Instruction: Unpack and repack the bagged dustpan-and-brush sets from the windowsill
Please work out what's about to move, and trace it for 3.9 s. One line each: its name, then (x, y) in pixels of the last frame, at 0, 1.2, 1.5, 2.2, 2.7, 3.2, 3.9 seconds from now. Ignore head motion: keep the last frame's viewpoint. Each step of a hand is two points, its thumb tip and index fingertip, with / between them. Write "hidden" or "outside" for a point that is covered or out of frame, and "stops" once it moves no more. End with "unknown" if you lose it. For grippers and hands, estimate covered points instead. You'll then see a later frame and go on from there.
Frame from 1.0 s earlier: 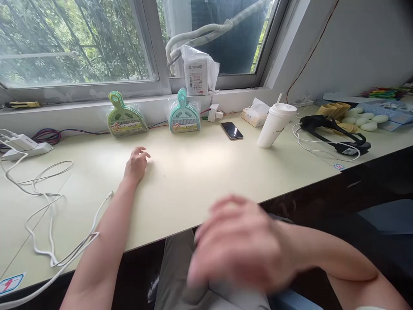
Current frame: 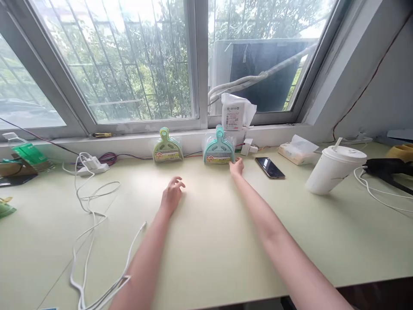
teal dustpan: (219, 150) (213, 155) (204, 181) (212, 182) (219, 185) (218, 184) (232, 181)
teal brush with blue bristles: (219, 149) (213, 154) (204, 178) (212, 181) (219, 184) (218, 183) (231, 180)
clear plastic bag: (219, 150) (213, 156) (204, 182) (214, 186) (221, 189) (221, 189) (155, 188)
colorful paper label: (218, 158) (212, 164) (205, 192) (221, 195) (232, 196) (233, 198) (246, 195)
left hand: (178, 189)/(185, 188) (176, 188)/(184, 186) (187, 180)/(189, 177) (205, 185)/(205, 182) (201, 184)/(205, 188) (195, 182)/(198, 183) (139, 188)/(132, 182)
right hand: (231, 162)/(233, 158) (223, 164)/(225, 162) (219, 182)/(220, 180) (224, 189)/(225, 200) (230, 184)/(231, 185) (232, 185)/(234, 188) (240, 183)/(244, 181)

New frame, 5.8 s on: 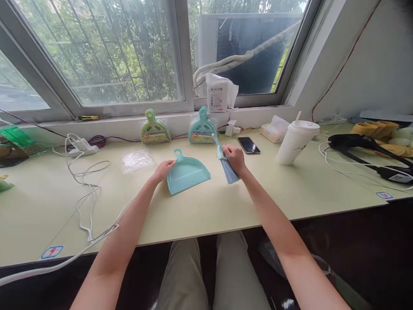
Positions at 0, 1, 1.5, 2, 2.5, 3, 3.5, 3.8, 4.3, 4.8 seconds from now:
teal brush with blue bristles: (225, 163) (222, 175) (220, 174) stops
left hand: (179, 162)/(179, 167) (164, 155)/(167, 151) unknown
right hand: (223, 148)/(220, 158) (218, 166)/(221, 155) (217, 166)/(219, 159) (219, 166)/(219, 161) (219, 165)/(218, 162) (218, 166)/(218, 162) (218, 166)/(218, 163) (216, 167)/(217, 161) (206, 156)/(201, 156) (206, 148)/(202, 142)

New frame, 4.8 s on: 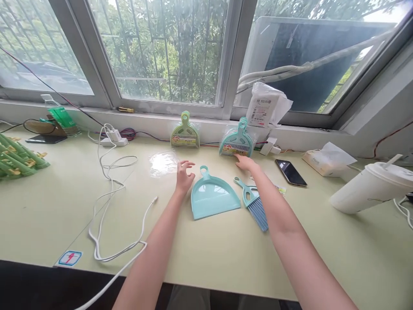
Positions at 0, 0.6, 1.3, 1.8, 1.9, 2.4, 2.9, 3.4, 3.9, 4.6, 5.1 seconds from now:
teal dustpan: (213, 195) (213, 195) (213, 195) (213, 195) (213, 195) (213, 195) (213, 195) (213, 195) (213, 195) (213, 195) (225, 191)
teal brush with blue bristles: (253, 201) (253, 201) (253, 201) (253, 201) (253, 201) (253, 201) (253, 201) (253, 201) (253, 201) (254, 211) (252, 205)
left hand: (192, 175)/(195, 167) (190, 172)/(190, 162) (187, 169)/(187, 163) (189, 171)/(192, 164) (188, 171)/(192, 165) (188, 168)/(189, 165) (189, 172)/(194, 167) (191, 173)/(197, 169) (192, 171)/(197, 169) (189, 173)/(193, 169) (214, 189)/(208, 199)
right hand: (238, 163)/(234, 154) (247, 151)/(241, 150) (243, 157)/(243, 144) (234, 164)/(234, 157) (233, 162)/(234, 155) (234, 161)/(234, 152) (236, 159)/(232, 144) (236, 158)/(235, 145) (245, 183)/(242, 177) (251, 202)/(248, 187) (249, 193)/(246, 183)

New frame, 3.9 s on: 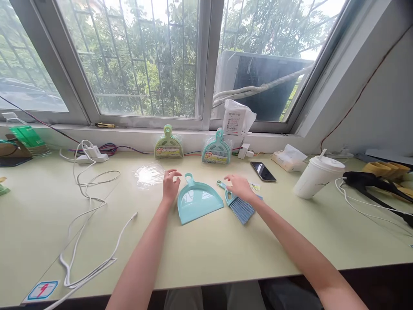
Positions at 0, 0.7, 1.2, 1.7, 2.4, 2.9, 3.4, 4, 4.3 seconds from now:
teal dustpan: (198, 201) (198, 201) (211, 195) (232, 197) (238, 201) (242, 207) (221, 189) (193, 178) (199, 181)
teal brush with blue bristles: (236, 202) (238, 210) (236, 204) (233, 195) (238, 200) (243, 206) (223, 190) (196, 178) (202, 182)
colorful paper label: (254, 186) (254, 186) (254, 186) (254, 186) (254, 186) (254, 186) (254, 186) (225, 199) (233, 183)
left hand: (178, 179)/(182, 176) (175, 181)/(178, 177) (199, 193)/(194, 204) (209, 197)/(215, 188) (211, 199)/(222, 200) (215, 204)/(223, 205) (223, 196)/(213, 177) (189, 179)/(185, 177) (195, 181)/(191, 179)
right hand: (227, 185)/(224, 180) (233, 200)/(229, 188) (230, 192)/(227, 184) (225, 192)/(221, 188) (228, 200)/(225, 181) (233, 204)/(228, 192) (232, 177)/(229, 175) (223, 197)/(222, 188) (234, 183)/(232, 180)

